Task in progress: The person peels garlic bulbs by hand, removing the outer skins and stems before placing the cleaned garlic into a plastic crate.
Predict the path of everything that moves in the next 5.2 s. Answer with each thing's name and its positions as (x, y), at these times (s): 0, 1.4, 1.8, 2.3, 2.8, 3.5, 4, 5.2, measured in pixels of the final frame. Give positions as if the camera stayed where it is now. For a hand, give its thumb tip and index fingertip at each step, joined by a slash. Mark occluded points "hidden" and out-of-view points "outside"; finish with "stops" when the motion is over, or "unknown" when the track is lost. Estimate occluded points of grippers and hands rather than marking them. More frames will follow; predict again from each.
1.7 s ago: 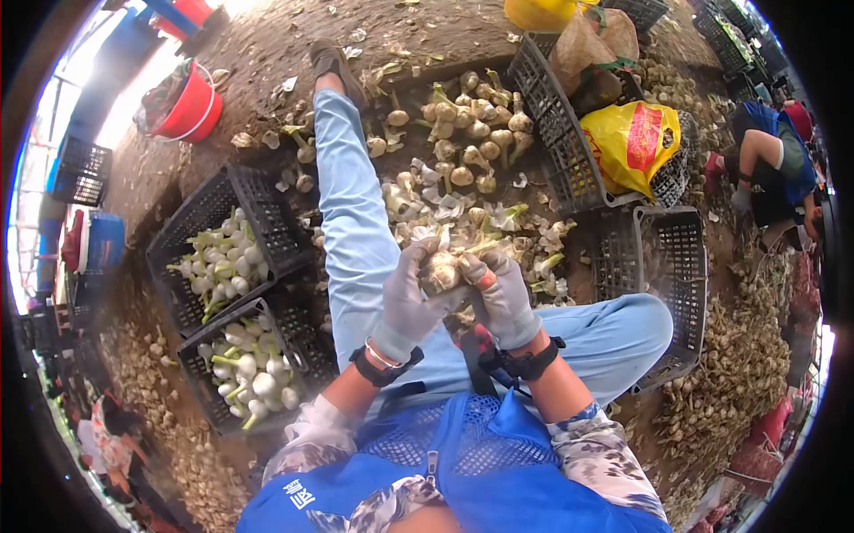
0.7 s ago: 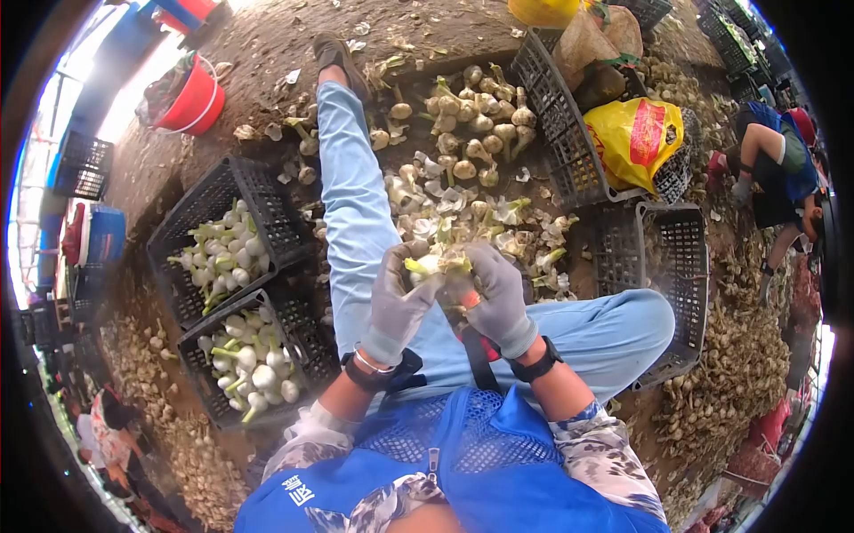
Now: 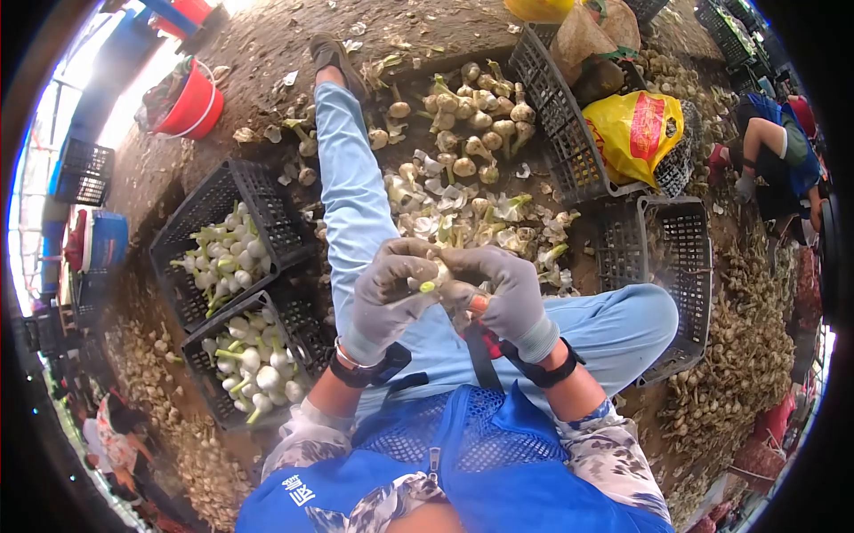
garlic bulb with green stem: (435, 276) (378, 230) hidden hidden hidden hidden hidden hidden
garlic bulb with green stem: (563, 220) (563, 220) (562, 214) (465, 203) (464, 263) (473, 284) (472, 287) (489, 309)
left hand: (441, 298)/(431, 271) (348, 221)/(360, 207) (195, 228)/(186, 224) (469, 239)/(461, 199) (474, 283)/(453, 241) (475, 295)/(455, 254) (457, 283)/(463, 252) (458, 304)/(453, 288)
right hand: (451, 285)/(449, 257) (468, 311)/(456, 296) (561, 221)/(566, 209) (497, 219)/(484, 207) (477, 262)/(471, 253) (483, 275)/(472, 260) (483, 282)/(484, 262) (471, 318)/(481, 275)

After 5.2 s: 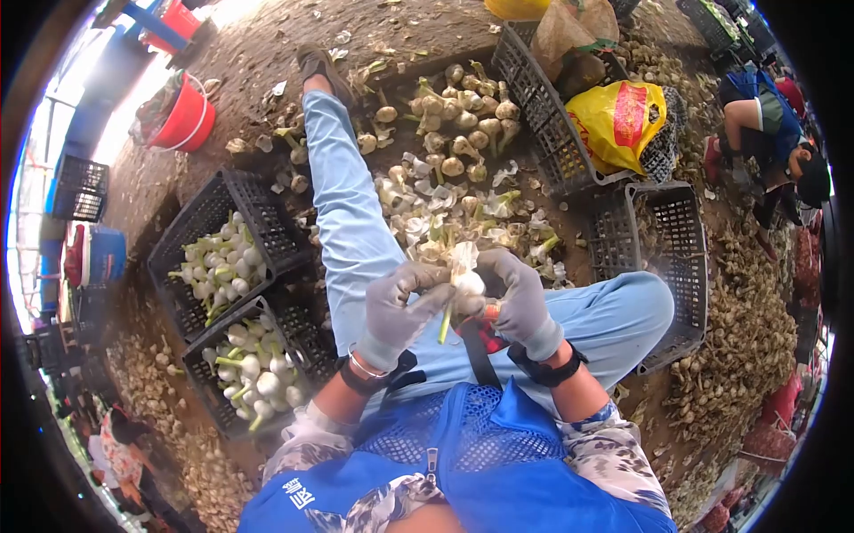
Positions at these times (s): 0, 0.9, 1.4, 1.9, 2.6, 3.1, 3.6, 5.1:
garlic bulb with green stem: (468, 284) (461, 284) (459, 282) (457, 274) (465, 268) (455, 273) (432, 251) hidden
left hand: (447, 293)/(441, 277) (431, 274)/(431, 278) (430, 285)/(432, 282) (440, 288)/(436, 284) (403, 262)/(408, 258) (441, 269)/(439, 269) (400, 225)/(428, 229) (466, 282)/(440, 226)
right hand: (460, 305)/(468, 264) (472, 298)/(465, 264) (471, 292)/(464, 262) (469, 292)/(463, 261) (493, 277)/(461, 250) (461, 283)/(454, 250) (479, 248)/(488, 209) (458, 255)/(456, 262)

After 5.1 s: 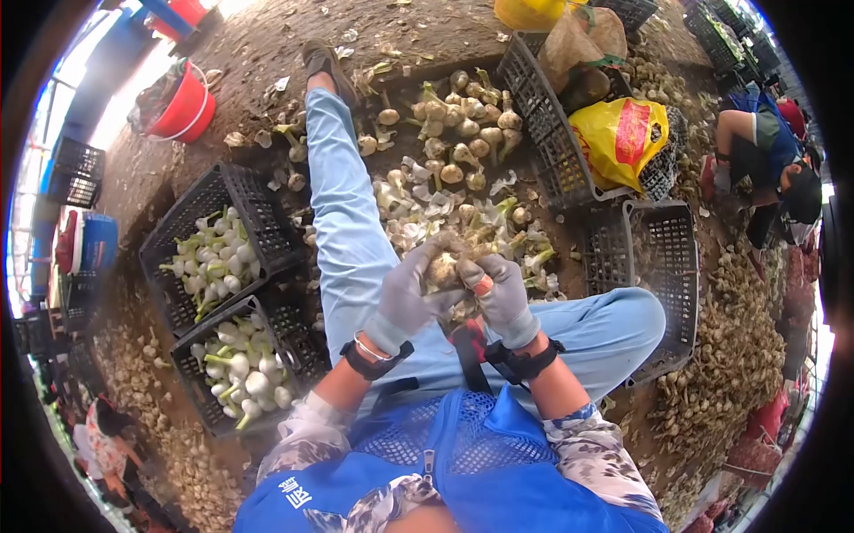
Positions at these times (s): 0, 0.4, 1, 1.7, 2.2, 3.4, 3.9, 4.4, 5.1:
garlic bulb with green stem: (444, 270) (435, 289) (429, 285) (427, 300) (424, 289) (399, 251) (377, 224) hidden hidden
small garlic bulb with green stem: (522, 216) (522, 216) (522, 216) (522, 216) (522, 216) (522, 216) (522, 216) (519, 213) (445, 246)
left hand: (466, 295)/(443, 237) (425, 283)/(456, 264) (416, 302)/(433, 258) (418, 318)/(431, 257) (433, 311)/(421, 264) (372, 237)/(387, 226) (346, 212)/(359, 201) (258, 202)/(253, 185) (459, 266)/(446, 219)
right hand: (460, 267)/(456, 273) (463, 286)/(459, 260) (483, 282)/(457, 276) (502, 276)/(508, 247) (452, 288)/(447, 280) (454, 267)/(451, 240) (440, 285)/(439, 284) (517, 214)/(520, 205) (481, 234)/(469, 224)

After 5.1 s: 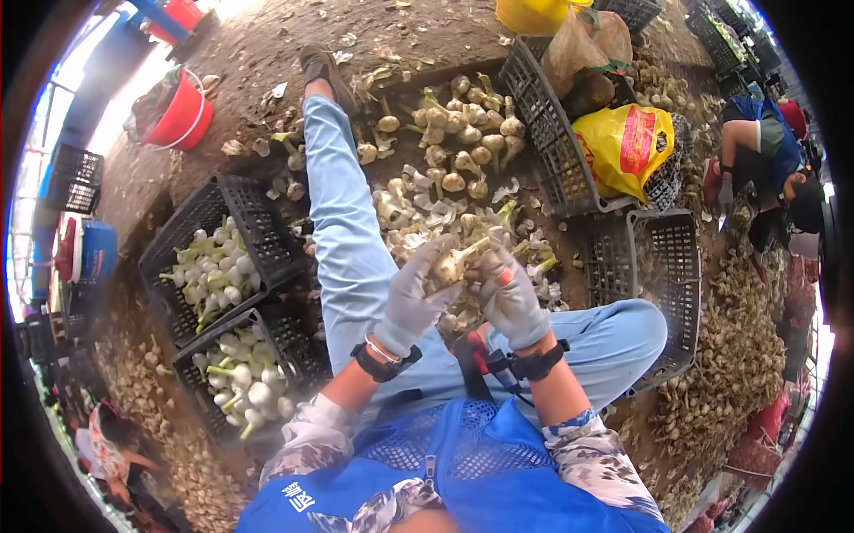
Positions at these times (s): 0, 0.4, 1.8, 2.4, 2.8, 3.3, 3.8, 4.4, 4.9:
small garlic bulb with green stem: (448, 268) (456, 290) (448, 300) (458, 324) (453, 320) (450, 318) (457, 322) (432, 301) (452, 303)
left hand: (462, 287)/(449, 240) (465, 309)/(458, 263) (437, 302)/(459, 281) (450, 338)/(461, 296) (466, 337)/(468, 284) (457, 338)/(451, 285) (456, 341)/(452, 308) (413, 298)/(422, 281) (438, 310)/(449, 294)
right hand: (485, 255)/(472, 244) (486, 275)/(472, 274) (479, 297)/(487, 279) (518, 268)/(516, 253) (481, 304)/(474, 297) (481, 304)/(469, 293) (472, 317)/(479, 299) (507, 291)/(515, 268) (461, 315)/(466, 296)

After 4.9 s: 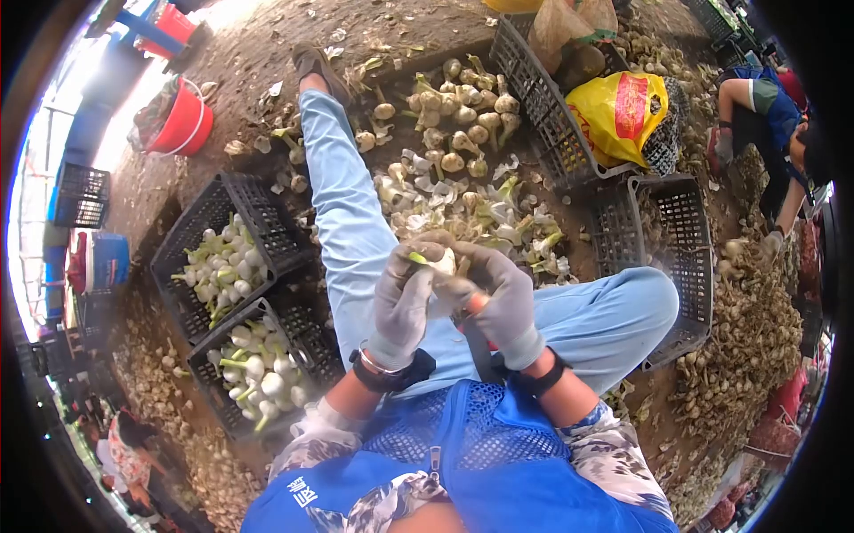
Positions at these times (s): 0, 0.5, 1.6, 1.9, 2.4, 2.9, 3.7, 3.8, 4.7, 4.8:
garlic bulb with green stem: (470, 200) (470, 200) (470, 200) (450, 244) (448, 257) (444, 260) (454, 282) (458, 289) (516, 226) (496, 235)
left hand: (428, 272)/(437, 254) (427, 268)/(438, 262) (372, 182)/(364, 156) (452, 215)/(435, 176) (469, 274)/(447, 224) (467, 294)/(444, 242) (431, 290)/(445, 261) (432, 288)/(443, 260) (452, 316)/(438, 297) (462, 300)/(442, 283)
right hand: (453, 276)/(457, 258) (451, 285)/(460, 275) (473, 162)/(467, 145) (484, 177)/(471, 163) (482, 244)/(475, 249) (480, 266)/(476, 268) (494, 294)/(471, 272) (505, 282)/(476, 268) (548, 213)/(536, 216) (533, 219)/(521, 224)

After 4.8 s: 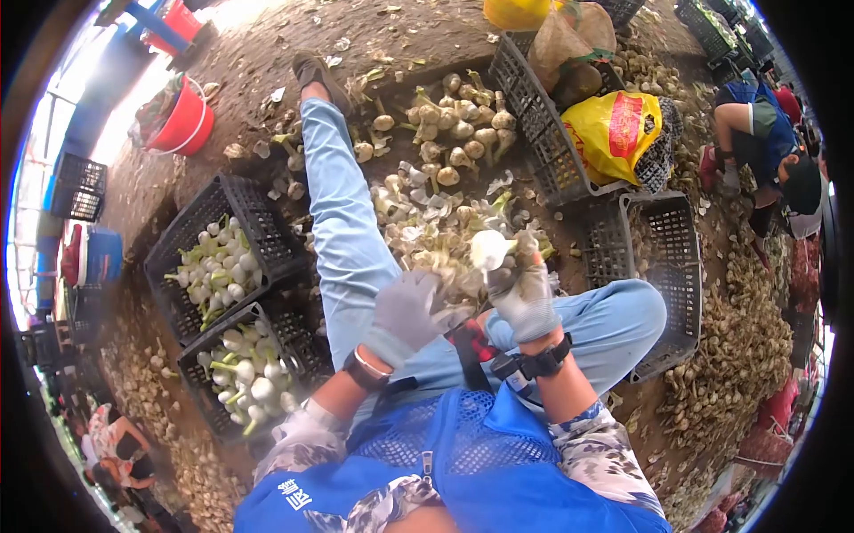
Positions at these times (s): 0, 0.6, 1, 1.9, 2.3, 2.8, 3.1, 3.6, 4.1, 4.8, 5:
garlic bulb with green stem: (488, 249) (484, 244) (243, 231) hidden hidden hidden hidden hidden hidden hidden hidden
large garlic bulb with thick green stem: hidden hidden (456, 207) (399, 233) (417, 267) (423, 301) (438, 296) (473, 241) (448, 246) (476, 233) (452, 233)
left hand: (456, 311)/(437, 293) (428, 264)/(407, 225) (247, 218)/(236, 209) (421, 243)/(390, 199) (443, 283)/(405, 221) (412, 295)/(446, 273) (419, 280)/(425, 253) (448, 330)/(448, 315) (442, 278)/(431, 278) (402, 242)/(396, 249) (439, 257)/(432, 261)
right hand: (527, 234)/(514, 238) (517, 233)/(499, 235) (452, 207)/(446, 188) (445, 226)/(439, 211) (441, 258)/(431, 255) (447, 258)/(444, 228) (452, 280)/(439, 266) (514, 223)/(493, 216) (490, 227)/(472, 230) (504, 218)/(477, 223) (489, 224)/(467, 229)

